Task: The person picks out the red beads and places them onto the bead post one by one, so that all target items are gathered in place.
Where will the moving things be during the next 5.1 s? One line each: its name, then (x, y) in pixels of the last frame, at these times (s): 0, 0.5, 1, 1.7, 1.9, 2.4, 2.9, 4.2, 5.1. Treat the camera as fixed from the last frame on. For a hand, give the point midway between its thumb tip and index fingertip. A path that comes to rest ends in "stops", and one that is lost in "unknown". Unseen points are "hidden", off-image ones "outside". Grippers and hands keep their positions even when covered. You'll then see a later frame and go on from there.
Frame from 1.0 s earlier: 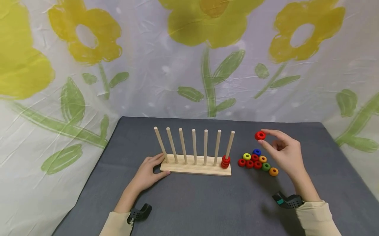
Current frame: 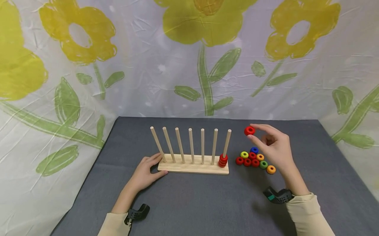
red bead: (249, 130) (246, 128) (244, 127) (239, 125) (237, 125) (230, 127) (230, 130) stops
right hand: (244, 132) (241, 130) (240, 129) (235, 127) (233, 127) (226, 129) (224, 131) stops

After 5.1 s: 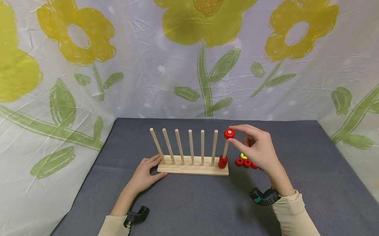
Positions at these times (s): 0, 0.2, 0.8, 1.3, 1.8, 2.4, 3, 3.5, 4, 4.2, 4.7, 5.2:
red bead: (229, 134) (229, 134) (224, 156) stops
right hand: (224, 135) (224, 135) (224, 135) (224, 135) (235, 129) (253, 131) (262, 142) (262, 155) (255, 163) (252, 165) stops

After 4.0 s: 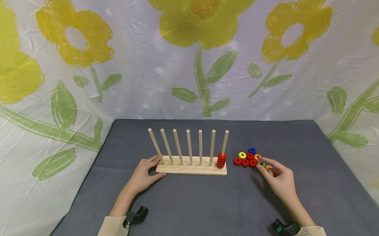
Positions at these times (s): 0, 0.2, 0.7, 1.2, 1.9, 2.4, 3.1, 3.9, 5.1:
right hand: (252, 162) (250, 164) (248, 168) (250, 166) (247, 162) (246, 162) (246, 162) (248, 162) (245, 158)

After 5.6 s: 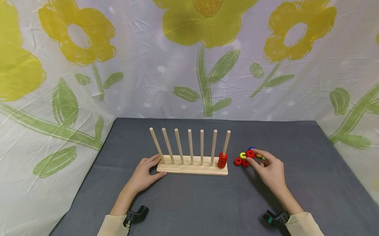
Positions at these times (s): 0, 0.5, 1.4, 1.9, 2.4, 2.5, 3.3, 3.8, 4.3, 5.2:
red bead: (250, 154) (246, 151) (242, 144) (241, 140) (239, 136) (239, 135) (238, 131) (237, 129) (235, 126) (231, 130)
right hand: (243, 154) (240, 151) (236, 145) (235, 141) (233, 136) (233, 135) (232, 132) (231, 130) (229, 127) (225, 130)

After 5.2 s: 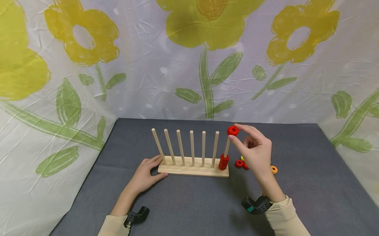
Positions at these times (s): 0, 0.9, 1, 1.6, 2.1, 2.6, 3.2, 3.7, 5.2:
red bead: (233, 131) (230, 135) (230, 135) (230, 135) (226, 154) stops
right hand: (227, 132) (224, 135) (224, 135) (225, 136) (225, 136) (225, 136) (226, 136) (243, 142) (247, 163)

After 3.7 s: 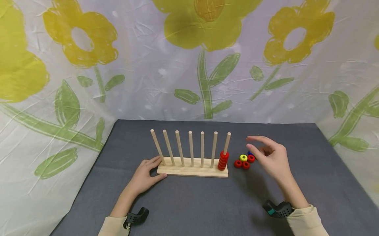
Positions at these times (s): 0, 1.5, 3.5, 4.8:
right hand: (242, 142) (246, 163) (245, 158) (246, 155)

